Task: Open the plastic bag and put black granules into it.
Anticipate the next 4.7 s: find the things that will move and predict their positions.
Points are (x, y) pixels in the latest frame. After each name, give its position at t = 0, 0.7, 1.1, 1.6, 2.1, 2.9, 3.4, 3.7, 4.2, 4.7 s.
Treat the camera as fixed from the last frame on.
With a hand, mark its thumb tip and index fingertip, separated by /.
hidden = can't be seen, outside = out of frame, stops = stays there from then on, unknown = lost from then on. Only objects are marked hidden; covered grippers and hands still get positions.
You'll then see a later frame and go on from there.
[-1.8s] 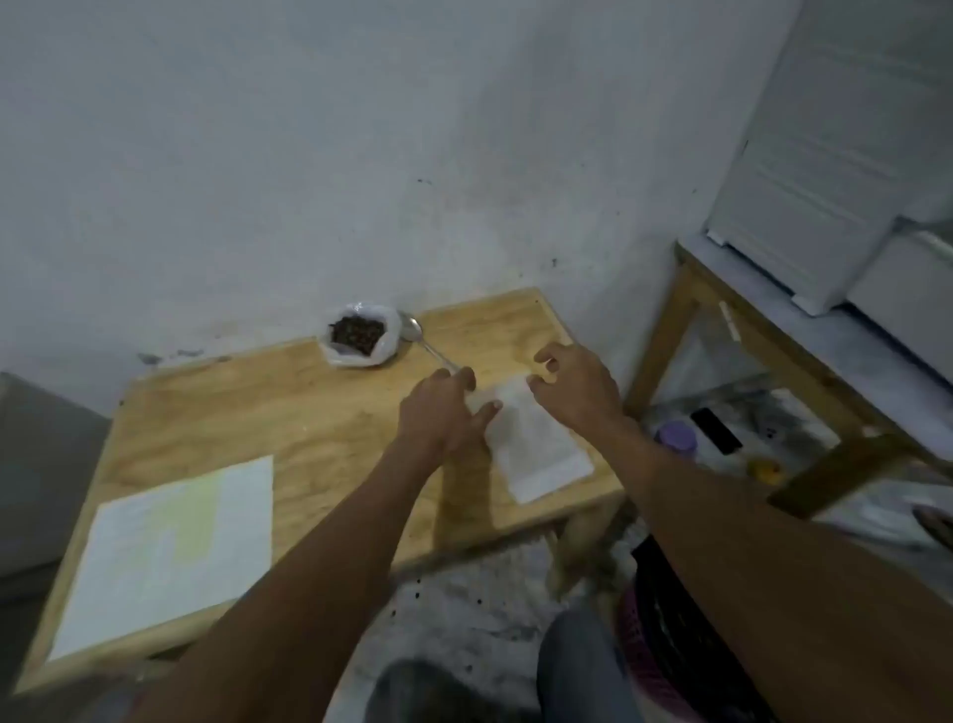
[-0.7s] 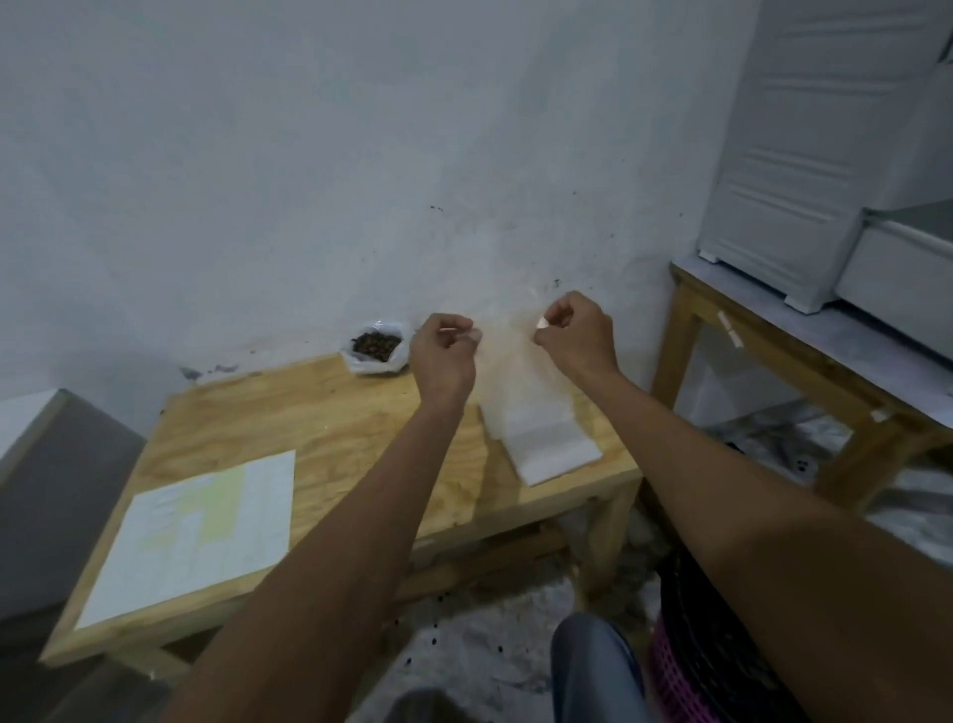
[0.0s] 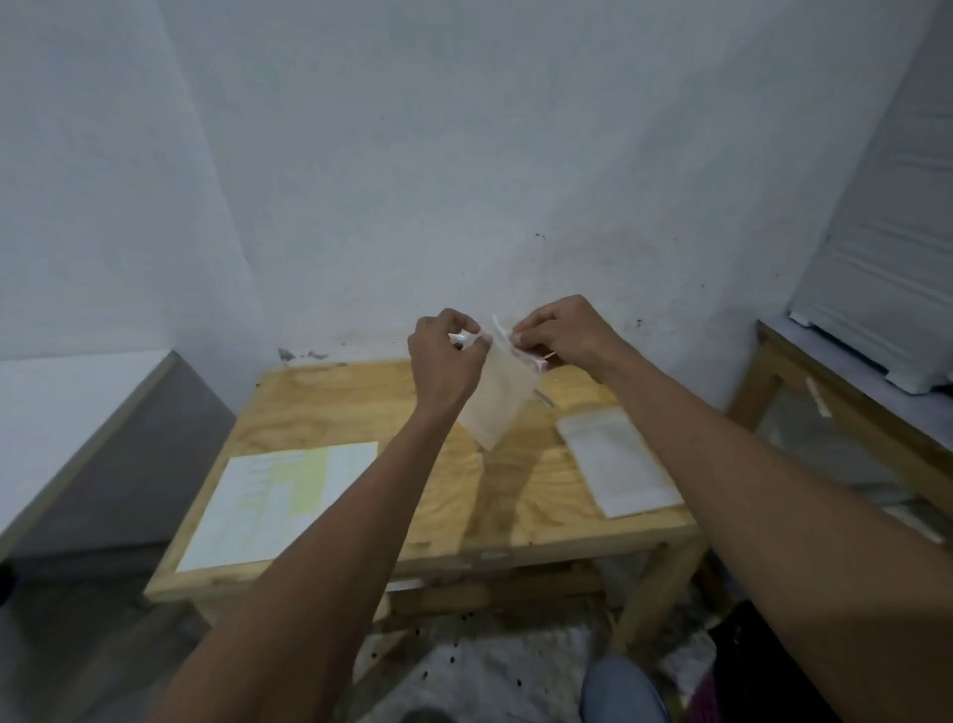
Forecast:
clear plastic zip bag: (496, 391) (491, 393) (477, 395) (477, 390) (443, 363) (417, 371) stops
metal spoon: (542, 398) (542, 398) hidden hidden hidden (511, 367) (513, 372) (517, 370) (528, 347) (498, 341)
left hand: (484, 335)/(478, 333) (470, 351)/(469, 344) (455, 364)/(462, 344) (449, 362)/(459, 344) (481, 382)/(437, 320) (462, 373)/(419, 324) (464, 377)/(425, 337) (467, 378)/(427, 337) (466, 373)/(424, 331) (465, 374)/(423, 329)
right hand: (518, 344)/(515, 342) (497, 357)/(483, 342) (491, 365)/(476, 344) (497, 355)/(483, 335) (467, 333)/(454, 310) (518, 374)/(513, 376) (527, 382)/(520, 381) (532, 379)/(522, 375) (538, 354)/(538, 356) (516, 351)/(512, 348)

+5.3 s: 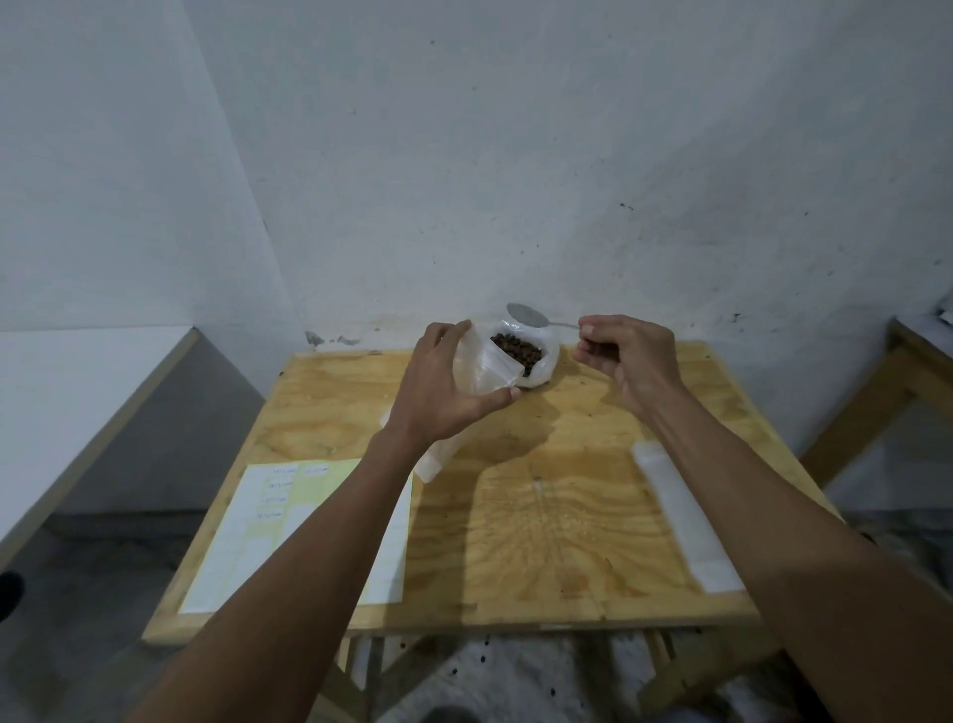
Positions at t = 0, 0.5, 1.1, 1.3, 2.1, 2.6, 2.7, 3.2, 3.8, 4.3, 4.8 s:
metal spoon: (563, 323) (558, 313) (553, 329) (544, 339) (553, 345) (543, 342) (547, 342) (543, 350) (558, 332) (549, 320) (551, 346)
left hand: (520, 389)/(467, 323) (509, 385)/(456, 323) (509, 385)/(455, 326) (508, 386)/(457, 328) (503, 389)/(454, 331) (521, 386)/(475, 335) (522, 386)/(478, 336) (526, 385)/(482, 337) (513, 386)/(466, 332) (511, 381)/(461, 329) (524, 390)/(481, 336)
right hand: (583, 338)/(583, 329) (578, 334)/(578, 322) (567, 327)/(558, 330) (558, 340)/(551, 337) (564, 343)/(561, 339) (551, 344)/(550, 338) (555, 339)/(553, 337) (550, 342)/(545, 350) (573, 329)/(571, 337) (564, 308)/(557, 312) (565, 336)/(557, 342)

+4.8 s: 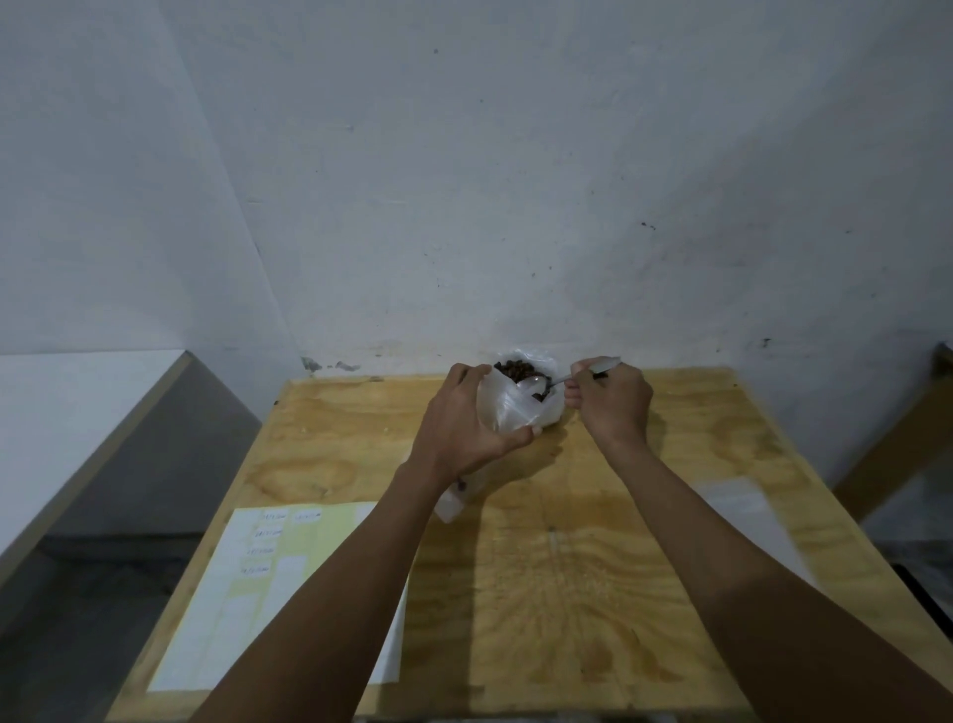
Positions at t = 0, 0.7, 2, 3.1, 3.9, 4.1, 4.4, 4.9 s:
clear plastic zip bag: (488, 422) (483, 420) (490, 419) (493, 416) (476, 408) (470, 402) stops
metal spoon: (566, 377) (577, 371) (563, 388) (599, 364) (586, 371) (569, 379) (552, 386) (553, 397)
left hand: (536, 427)/(489, 365) (529, 426)/(481, 362) (537, 432)/(494, 367) (538, 423)/(480, 353) (521, 408)/(467, 343) (518, 401)/(465, 336) (519, 397)/(463, 331) (522, 376)/(451, 316)
right hand: (581, 366)/(572, 372) (590, 369)/(585, 375) (574, 382)/(564, 393) (614, 361)/(610, 367) (604, 367)/(597, 371) (579, 374)/(572, 380) (561, 379)/(565, 392) (514, 333)/(528, 344)

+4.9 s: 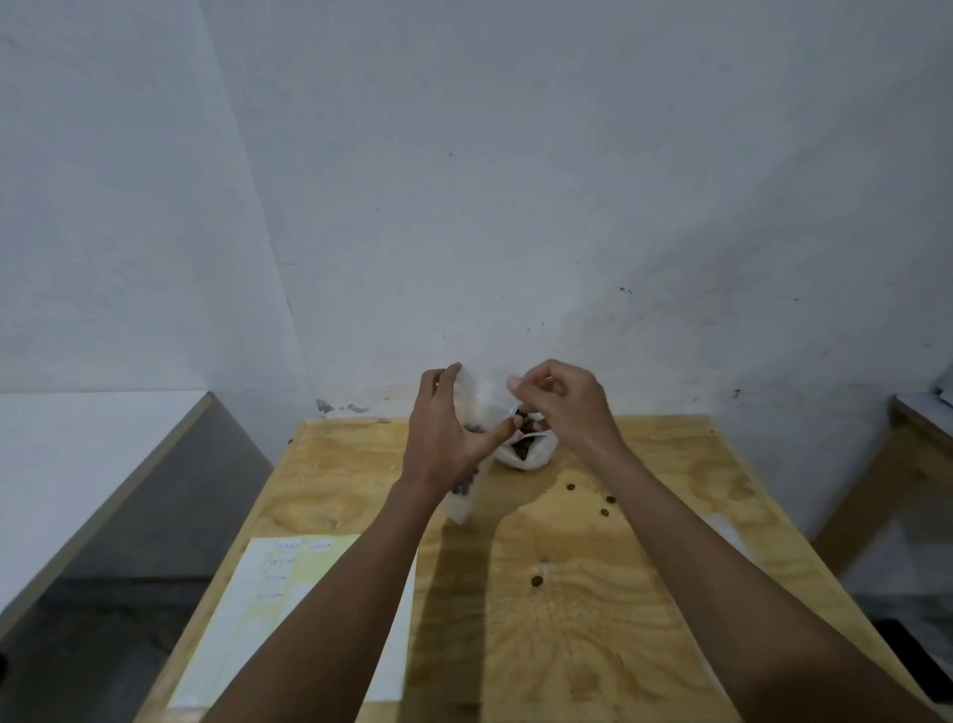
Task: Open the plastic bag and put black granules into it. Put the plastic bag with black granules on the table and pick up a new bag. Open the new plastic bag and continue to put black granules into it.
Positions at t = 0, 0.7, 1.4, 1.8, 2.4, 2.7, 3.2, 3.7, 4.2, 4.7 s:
clear plastic zip bag: (474, 437) (492, 449) (494, 453) (509, 493) (513, 577) stops
clear plastic zip bag: (730, 537) (730, 537) (730, 537) (730, 537) (730, 537) (730, 537) (730, 537) (769, 637) (759, 588) (630, 547)
left hand: (517, 418)/(457, 365) (491, 378)/(485, 374) (469, 401)/(482, 389) (480, 416)/(489, 410) (478, 526)/(478, 504) (519, 504)/(511, 485) (688, 545)/(646, 521) (682, 545)/(664, 529) (675, 502)/(653, 490) (585, 450)/(584, 426)
right hand: (511, 381)/(523, 390) (504, 380)/(508, 372) (524, 396)/(510, 377) (531, 415)/(528, 403) (522, 528)/(515, 507) (553, 502)/(555, 487) (729, 551)/(747, 541) (741, 557)/(744, 533) (743, 520)/(779, 497) (652, 448)/(641, 442)

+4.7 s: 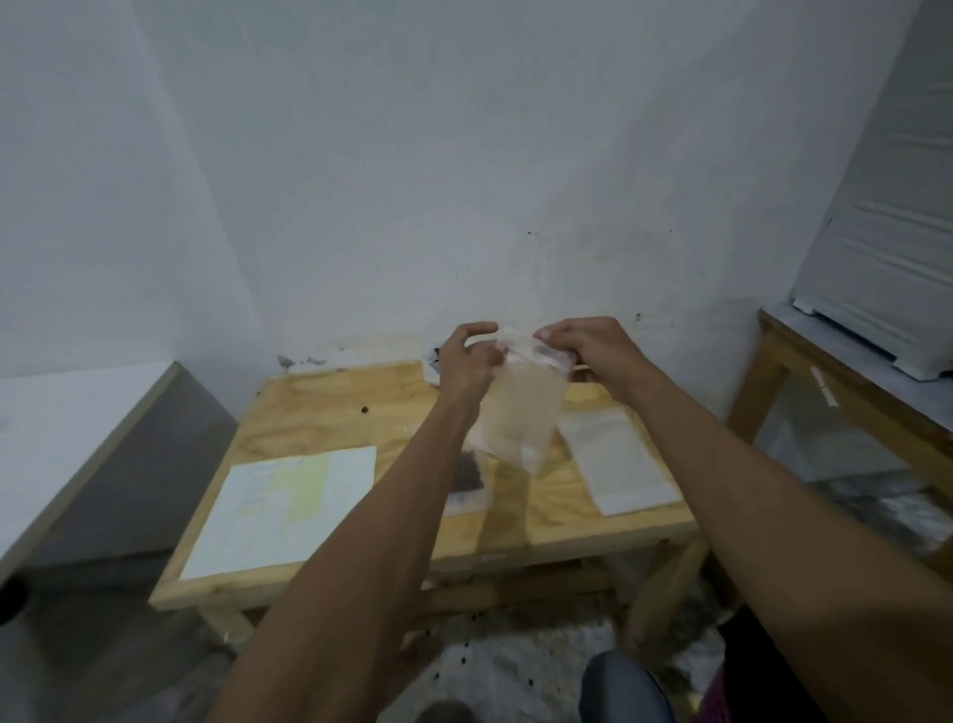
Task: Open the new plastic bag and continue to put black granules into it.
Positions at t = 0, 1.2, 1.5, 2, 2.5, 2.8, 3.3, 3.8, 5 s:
clear plastic zip bag: (521, 402) (395, 407) (380, 388) (382, 374) (395, 392) (384, 387) (360, 360) (357, 341) (399, 324)
left hand: (499, 352)/(497, 334) (419, 361)/(424, 342) (416, 364)/(429, 341) (421, 358)/(434, 337) (428, 368)/(436, 350) (427, 373)/(437, 356) (468, 369)/(434, 315) (448, 338)/(400, 291) (458, 369)/(427, 350)
right hand: (544, 341)/(539, 340) (448, 363)/(430, 348) (443, 364)/(436, 345) (461, 359)/(440, 339) (455, 370)/(442, 349) (473, 365)/(456, 345) (465, 320)/(445, 297) (448, 298)/(439, 291) (473, 360)/(480, 351)

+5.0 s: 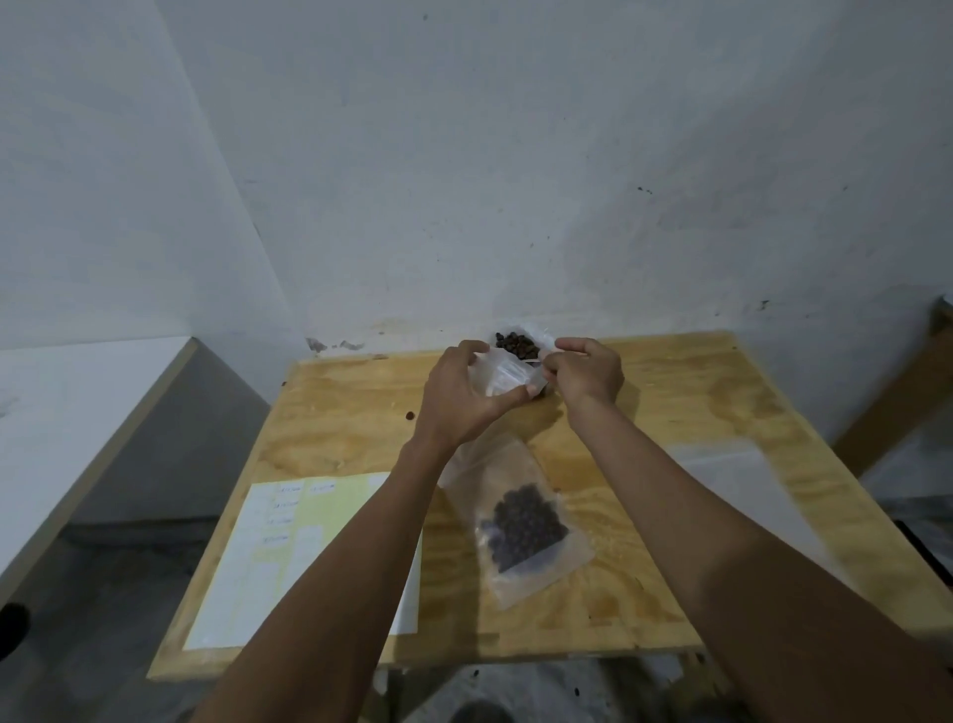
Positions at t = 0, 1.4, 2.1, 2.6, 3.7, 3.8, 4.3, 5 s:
metal spoon: (545, 358) (538, 349) (570, 334) (574, 339) (568, 352) (570, 347) (580, 347) (568, 340)
left hand: (533, 381)/(488, 346) (530, 389)/(487, 350) (529, 389)/(478, 341) (538, 383)/(485, 326) (539, 391)/(497, 338) (535, 392)/(491, 340) (536, 384)/(484, 334) (540, 384)/(492, 336)
right hand: (546, 360)/(556, 348) (552, 339)/(544, 344) (593, 336)/(582, 342) (592, 327)/(587, 332) (583, 350)/(569, 360) (585, 346)/(573, 355) (600, 342)/(593, 347) (579, 336)/(566, 339)

